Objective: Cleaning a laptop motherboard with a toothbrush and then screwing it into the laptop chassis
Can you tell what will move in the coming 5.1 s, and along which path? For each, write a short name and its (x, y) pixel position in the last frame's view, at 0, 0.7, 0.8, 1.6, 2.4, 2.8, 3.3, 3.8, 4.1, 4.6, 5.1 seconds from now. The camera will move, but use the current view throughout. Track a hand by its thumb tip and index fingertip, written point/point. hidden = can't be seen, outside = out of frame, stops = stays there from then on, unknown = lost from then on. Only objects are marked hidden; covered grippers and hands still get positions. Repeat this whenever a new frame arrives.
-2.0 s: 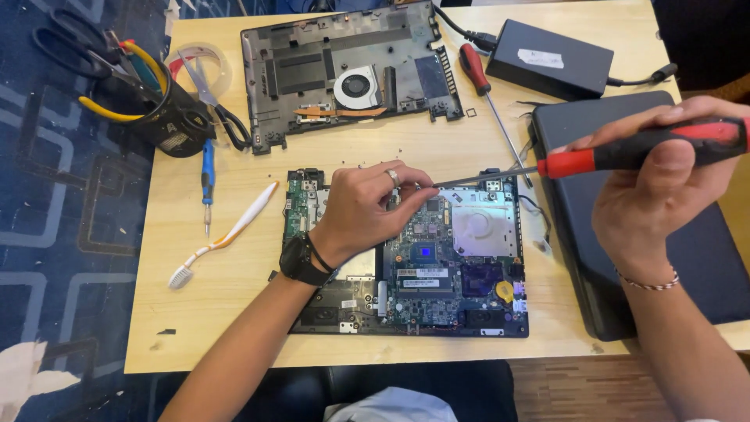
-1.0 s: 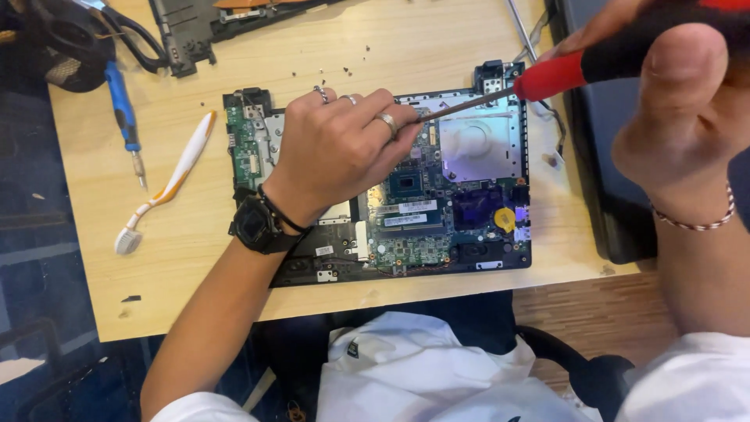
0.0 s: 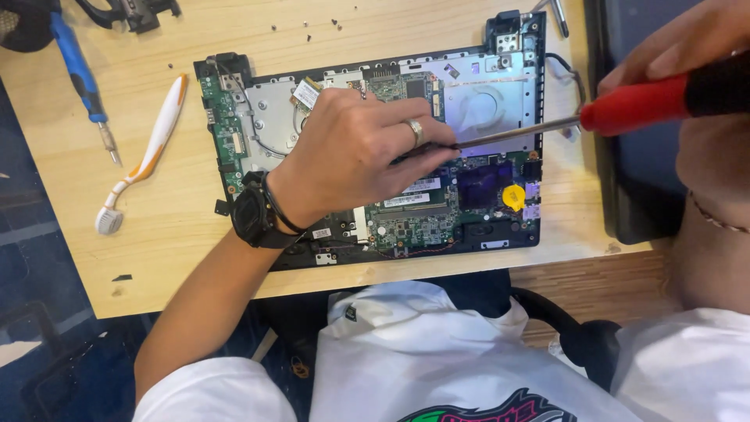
red and black long screwdriver: (627, 108) (633, 140) (623, 143) (610, 153) (618, 154) (625, 158) (635, 155) (580, 152) (566, 137) (547, 143) (586, 67)
tiny black screw: (455, 147) (478, 158) (475, 156) (471, 162) (471, 161) (477, 165) (480, 163) (462, 155) hidden hidden hidden
left hand: (455, 148)/(447, 139) (439, 161)/(432, 135) (437, 157)/(435, 132) (435, 156)/(429, 135) (433, 154)/(433, 132) (436, 154)/(433, 134) (433, 157)/(431, 136) (464, 157)/(465, 138) (478, 155)/(482, 150) (472, 160)/(477, 154) (476, 156)/(484, 150)
right hand: (677, 130)/(647, 78) (633, 141)/(615, 160) (657, 131)/(631, 127) (639, 164)/(618, 124) (626, 153)/(608, 125) (631, 177)/(616, 132) (638, 143)/(610, 142) (626, 151)/(604, 118) (595, 137)/(633, 57) (549, 179)/(602, 93) (566, 89)/(561, 68)

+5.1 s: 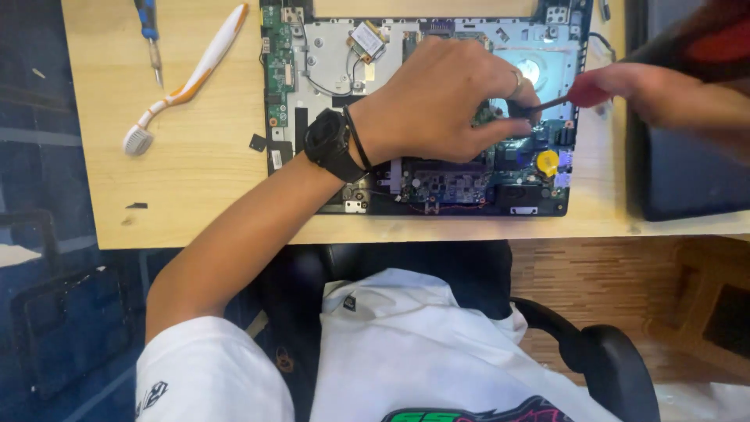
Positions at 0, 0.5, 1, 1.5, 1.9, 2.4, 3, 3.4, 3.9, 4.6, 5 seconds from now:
red and black long screwdriver: (604, 82) (617, 100) (608, 100) (606, 114) (602, 94) (598, 103) (598, 94) (588, 75) (567, 71) (575, 92) (576, 93)
left hand: (522, 119)/(528, 117) (533, 133)/(544, 124) (519, 110)/(542, 131) (515, 113)/(549, 120) (532, 110)/(555, 116) (538, 127)/(564, 114) (539, 116)/(553, 124) (530, 106)/(552, 113) (533, 122)/(544, 122) (544, 130)/(539, 118) (531, 119)/(549, 117)
right hand: (586, 99)/(579, 85) (628, 116)/(691, 35) (577, 168)/(647, 27) (636, 141)/(670, 41) (650, 101)/(645, 40) (615, 141)/(665, 70) (614, 130)/(658, 38) (640, 93)/outside (638, 64)/(583, 45) (550, 133)/(638, 70) (575, 129)/(601, 59)

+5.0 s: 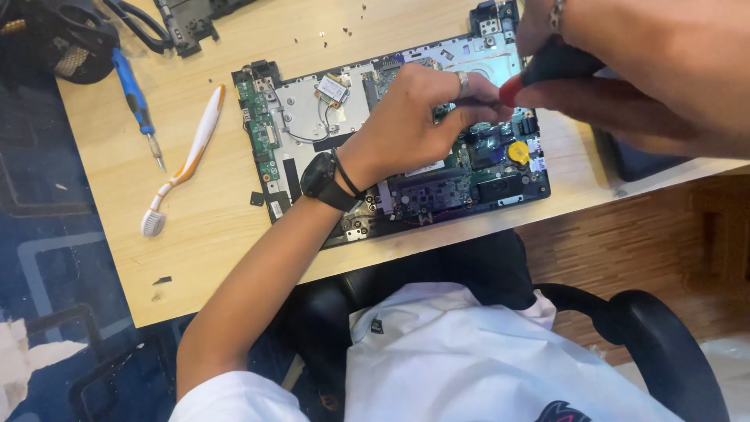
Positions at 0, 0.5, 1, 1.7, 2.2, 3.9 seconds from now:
red and black long screwdriver: (527, 80) (539, 77) (532, 91) (541, 75) (548, 92) outside
left hand: (492, 113)/(508, 107) (500, 111)/(511, 111) (484, 111)/(504, 114) (492, 109)/(512, 108) (486, 106)/(513, 115) outside
right hand: (536, 111)/(541, 45) (568, 101)/(557, 53) (568, 116)/(567, 68) (584, 102)/(579, 42) (583, 106)/(573, 87) outside

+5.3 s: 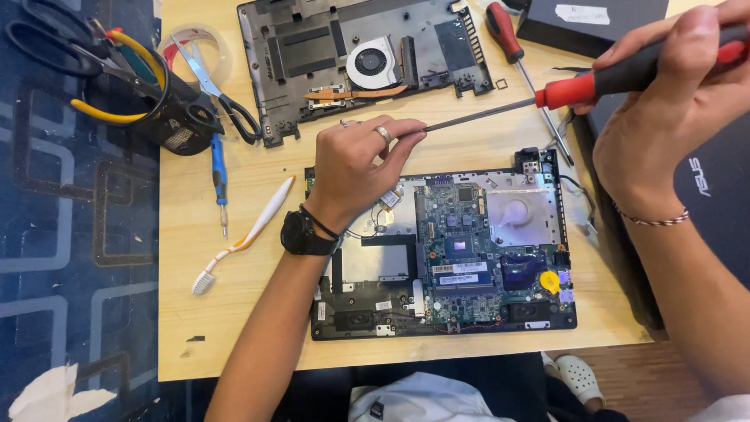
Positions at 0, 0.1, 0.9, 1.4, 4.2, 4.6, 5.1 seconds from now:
red and black long screwdriver: (580, 89) (582, 87) (453, 111) (575, 84) (578, 151) (562, 168) (614, 132)
tiny black screw: (424, 129) (426, 129) (419, 129) (418, 125) (477, 186) (476, 192) (461, 191)
left hand: (423, 134)/(423, 132) (424, 134)/(424, 132) (414, 131)/(416, 128) (416, 131)/(416, 120) (395, 127)/(389, 136) (401, 126)/(386, 142) (461, 201)/(463, 184)
right hand: (699, 16)/(688, 30) (702, 20)/(689, 32) (639, 126)/(650, 111) (658, 77)/(647, 87) (648, 108)/(606, 120) (616, 121)/(592, 144) (711, 97)/(662, 102)

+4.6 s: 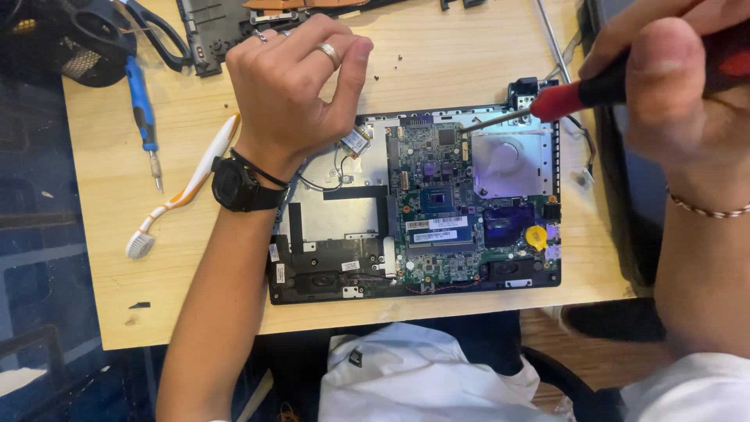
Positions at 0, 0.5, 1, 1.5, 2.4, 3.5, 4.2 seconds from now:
red and black long screwdriver: (568, 98) (630, 57) (647, 48) (638, 18) (620, 63) (571, 94) (568, 73)
tiny black screw: (461, 131) (445, 132) (442, 115) (419, 75) (470, 120) (468, 129) hidden
left hand: (365, 39)/(348, 64) (441, 143)/(445, 120) (439, 122)/(437, 122) (420, 87)/(420, 83) (411, 84)/(402, 78) (457, 109)/(449, 88) (496, 129)/(502, 111)
right hand: (653, 28)/(609, 67) outside/(694, 15) outside/(717, 12) outside outside/(675, 26) (637, 20)/(616, 52) (548, 97)/outside

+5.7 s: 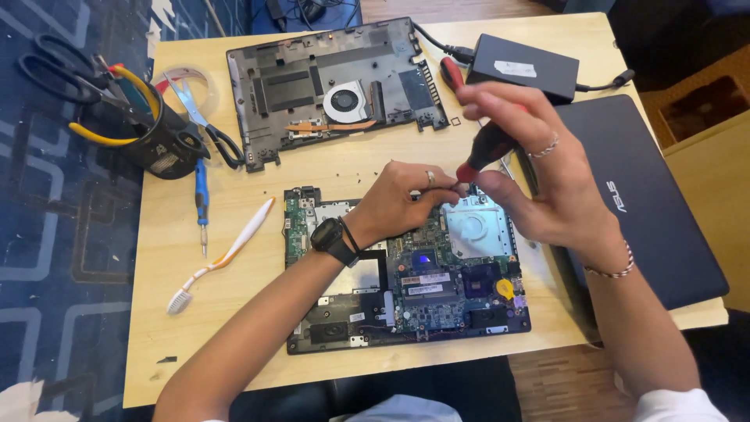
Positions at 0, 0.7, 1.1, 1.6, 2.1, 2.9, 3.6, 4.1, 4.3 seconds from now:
red and black long screwdriver: (478, 158) (475, 159) (476, 163) (471, 168) (459, 162) (482, 169) (476, 177) (483, 180) (477, 172)
right hand: (484, 182)/(488, 104) (500, 164)/(499, 95) (492, 174)/(485, 104) (508, 178)/(500, 101) (496, 178)/(470, 105) (473, 171)/(488, 136) (488, 197)/(474, 154) (477, 187)/(530, 165) (505, 187)/(492, 142)

